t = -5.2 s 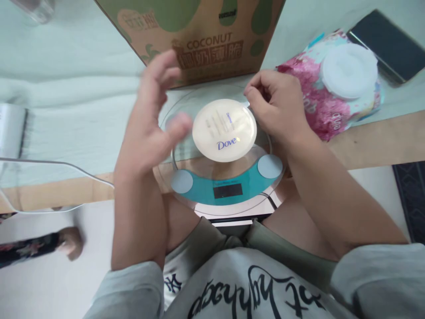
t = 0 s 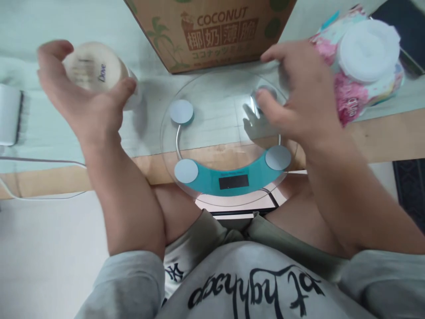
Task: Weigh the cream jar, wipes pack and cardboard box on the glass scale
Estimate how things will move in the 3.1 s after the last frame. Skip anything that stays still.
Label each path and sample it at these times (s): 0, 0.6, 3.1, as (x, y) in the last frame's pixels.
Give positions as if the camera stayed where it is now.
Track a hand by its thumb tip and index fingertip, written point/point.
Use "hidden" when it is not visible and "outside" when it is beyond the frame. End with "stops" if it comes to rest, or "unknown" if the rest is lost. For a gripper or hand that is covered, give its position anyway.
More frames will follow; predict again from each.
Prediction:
white Dove cream jar: (101, 74) (234, 123) (234, 123)
pink wipes pack with white lid: (355, 65) (355, 65) (340, 23)
left hand: (137, 91)/(72, 51) (221, 172)/(240, 62) (177, 56)/(180, 64)
right hand: (263, 92)/(259, 59) (251, 114)/(240, 92) (288, 87)/outside

